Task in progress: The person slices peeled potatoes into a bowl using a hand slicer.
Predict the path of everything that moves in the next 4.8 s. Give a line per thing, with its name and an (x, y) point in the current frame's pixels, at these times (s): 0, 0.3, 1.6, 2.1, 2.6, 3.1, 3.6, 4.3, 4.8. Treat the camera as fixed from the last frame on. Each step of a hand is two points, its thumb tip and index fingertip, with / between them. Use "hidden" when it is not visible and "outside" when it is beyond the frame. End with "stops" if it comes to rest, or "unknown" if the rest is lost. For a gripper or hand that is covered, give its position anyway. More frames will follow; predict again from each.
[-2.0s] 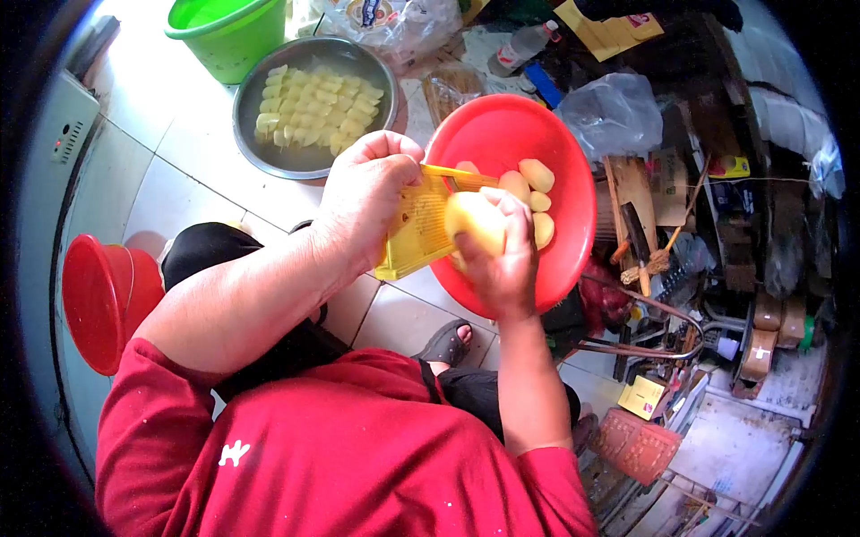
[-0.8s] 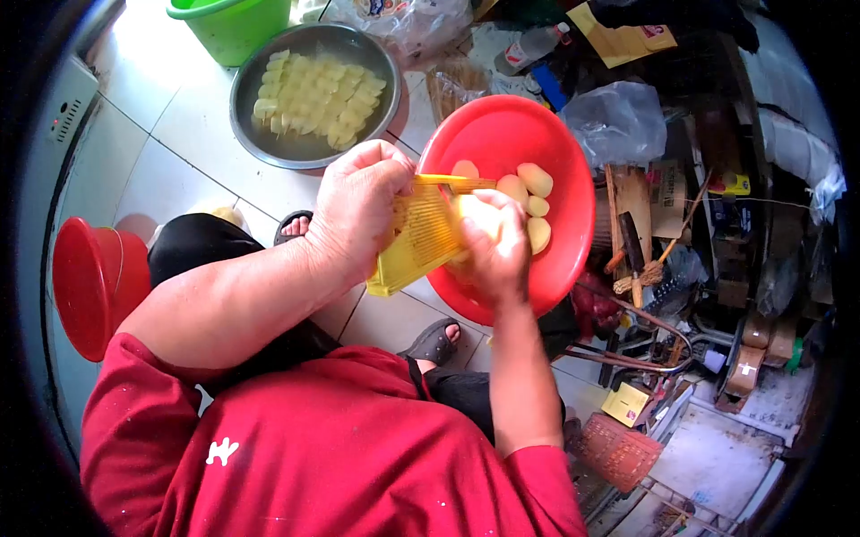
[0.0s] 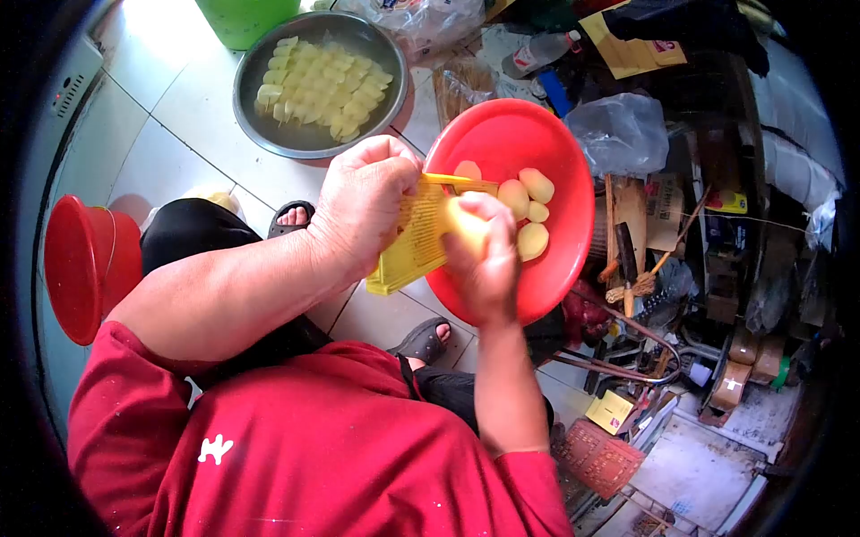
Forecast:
large peeled potato: (468, 226) (474, 214) (482, 213) (491, 214) (458, 216) (478, 211) (487, 211) (486, 211) (473, 208)
right hand: (457, 226)/(473, 204) (461, 218)/(475, 197) (468, 207)/(483, 200) (502, 211)/(505, 191) (440, 245)/(474, 201) (478, 219)/(490, 199) (482, 211)/(498, 196) (481, 208)/(485, 198) (473, 214)/(483, 196)

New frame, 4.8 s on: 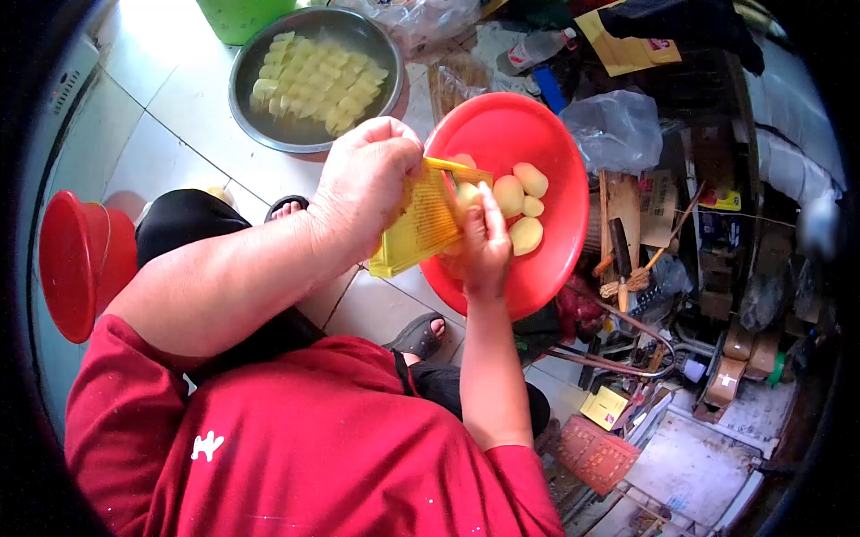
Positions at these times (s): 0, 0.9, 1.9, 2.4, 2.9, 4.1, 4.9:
large peeled potato: (469, 200) (443, 211) hidden hidden hidden (459, 202) hidden
left hand: (414, 158)/(417, 156) (415, 162)/(416, 160) (428, 157)/(428, 160) (431, 173)/(432, 173) (425, 173)/(424, 171) (427, 169)/(427, 162) (427, 166)/(427, 166)
right hand: (470, 206)/(479, 188) (443, 220)/(472, 185) (468, 157)/(465, 145) (484, 161)/(459, 162) (448, 169)/(454, 141) (489, 168)/(464, 140) (445, 165)/(454, 135)

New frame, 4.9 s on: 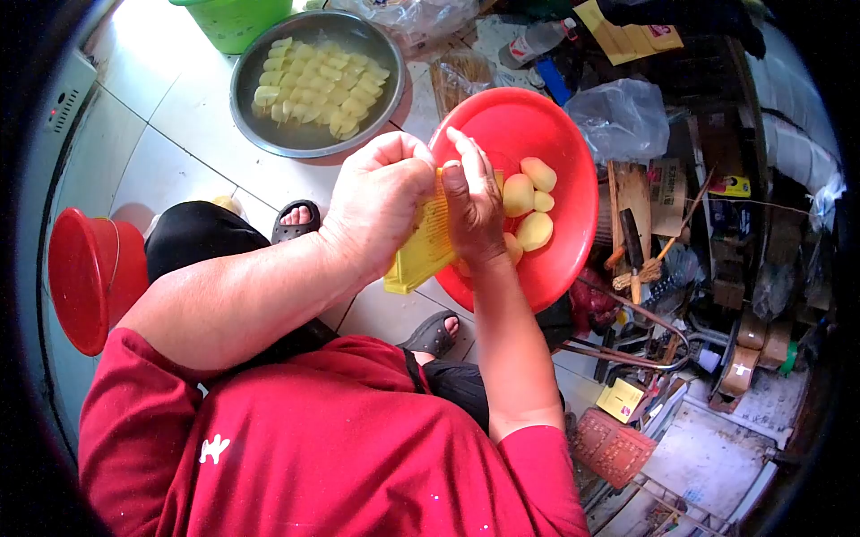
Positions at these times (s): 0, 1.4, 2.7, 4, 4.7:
yellow hand slicer: (427, 231) (442, 225) (445, 218) (464, 219) (455, 210)
left hand: (430, 168)/(430, 168) (427, 187)/(424, 175) (428, 177)/(426, 160) (432, 172)/(433, 151) (437, 172)/(441, 149)
right hand: (449, 166)/(457, 134) (444, 163)/(438, 163) (511, 159)/(486, 160) (533, 189)/(528, 195) (528, 250)/(517, 224)

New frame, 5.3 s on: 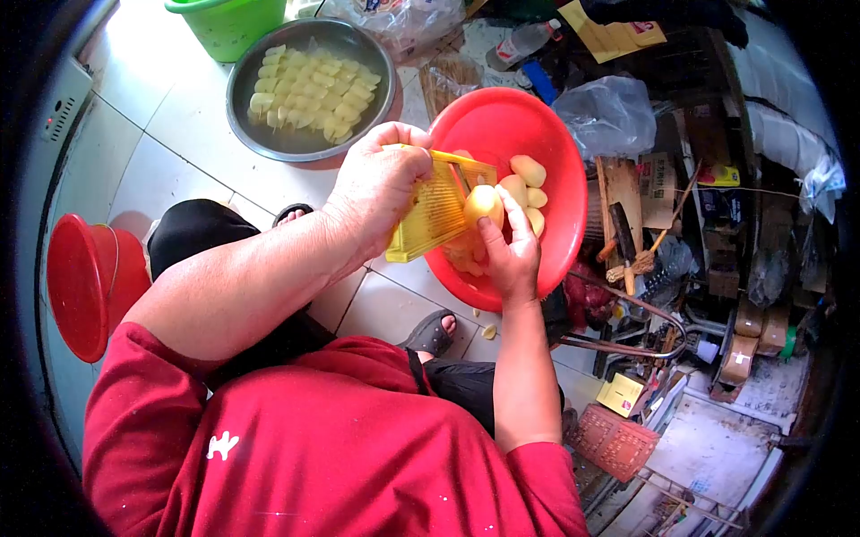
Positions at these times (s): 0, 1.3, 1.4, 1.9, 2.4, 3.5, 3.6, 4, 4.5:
peeled potato: (484, 208) (479, 204) (490, 199) (489, 196) (461, 201) (455, 201) (475, 190) (477, 191) (481, 192)
right hand: (479, 217)/(498, 190) (478, 198)/(494, 181) (494, 191)/(505, 182) (492, 188)/(504, 181) (455, 208)/(477, 180) (460, 200)/(474, 189) (477, 192)/(484, 190) (481, 191)/(488, 189) (487, 188)/(487, 188)

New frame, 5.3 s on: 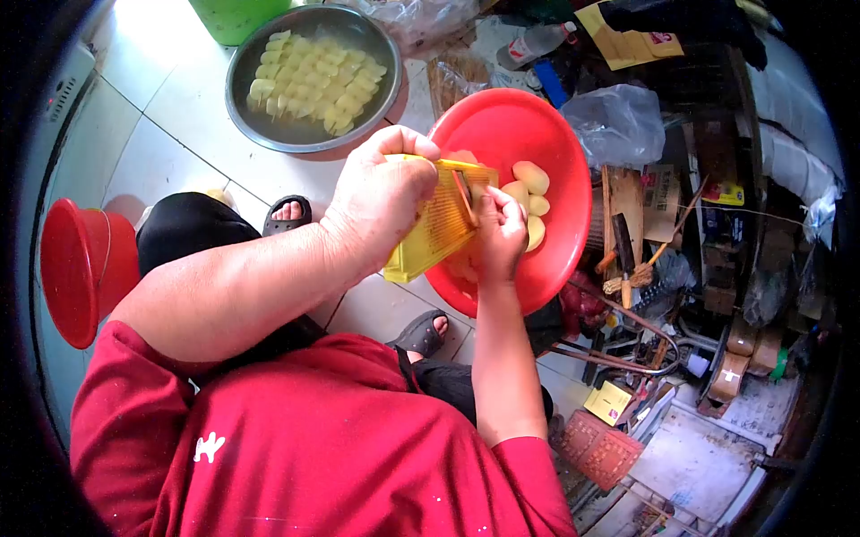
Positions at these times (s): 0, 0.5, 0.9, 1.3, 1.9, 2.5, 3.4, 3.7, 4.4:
peeled potato: (515, 195) (515, 195) hidden hidden hidden (513, 200) (517, 214) (524, 223) (498, 224)
right hand: (485, 196)/(488, 192) (489, 197)/(492, 196) (487, 178)/(498, 158) (493, 173)/(500, 158) (492, 171)/(499, 157) (511, 217)/(530, 189) (505, 213)/(532, 195) (510, 232)/(547, 211) (500, 229)/(521, 209)

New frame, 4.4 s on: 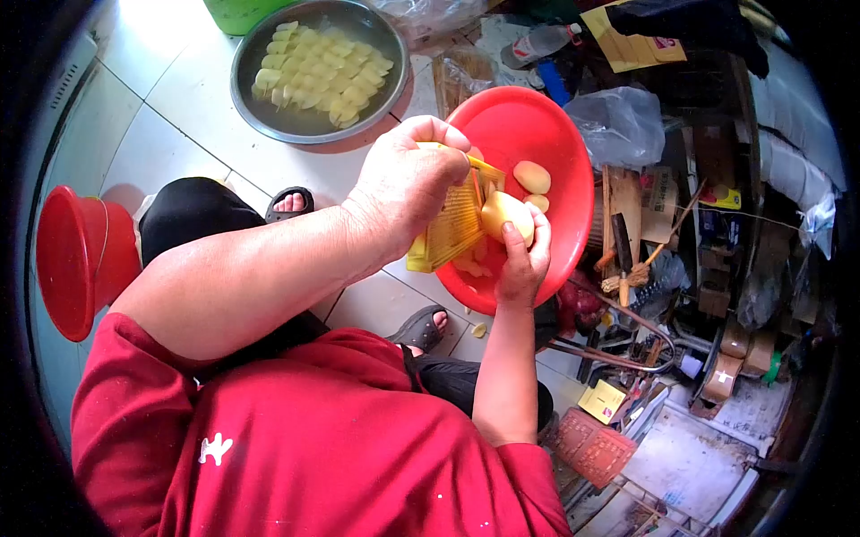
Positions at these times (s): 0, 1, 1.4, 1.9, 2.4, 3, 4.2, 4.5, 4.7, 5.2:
peeled potato: (507, 219) (511, 211) (510, 206) (490, 201) (487, 206) (493, 203) (497, 202) (495, 198) (493, 199) (472, 211)
left hand: (459, 175)/(462, 151) (447, 190)/(455, 168) (446, 192)/(455, 170) (445, 183)/(451, 162) (446, 182)/(453, 163) (446, 180)/(454, 160) (455, 169)/(458, 152) (453, 174)/(457, 156) (453, 172)/(458, 155) (457, 180)/(463, 162)
right hand: (508, 223)/(529, 205) (499, 201)/(516, 195) (500, 192)/(510, 192) (485, 198)/(504, 195) (478, 202)/(498, 196) (484, 196)/(498, 191) (506, 209)/(511, 195) (502, 206)/(508, 190) (500, 204)/(508, 189) (480, 219)/(498, 190)

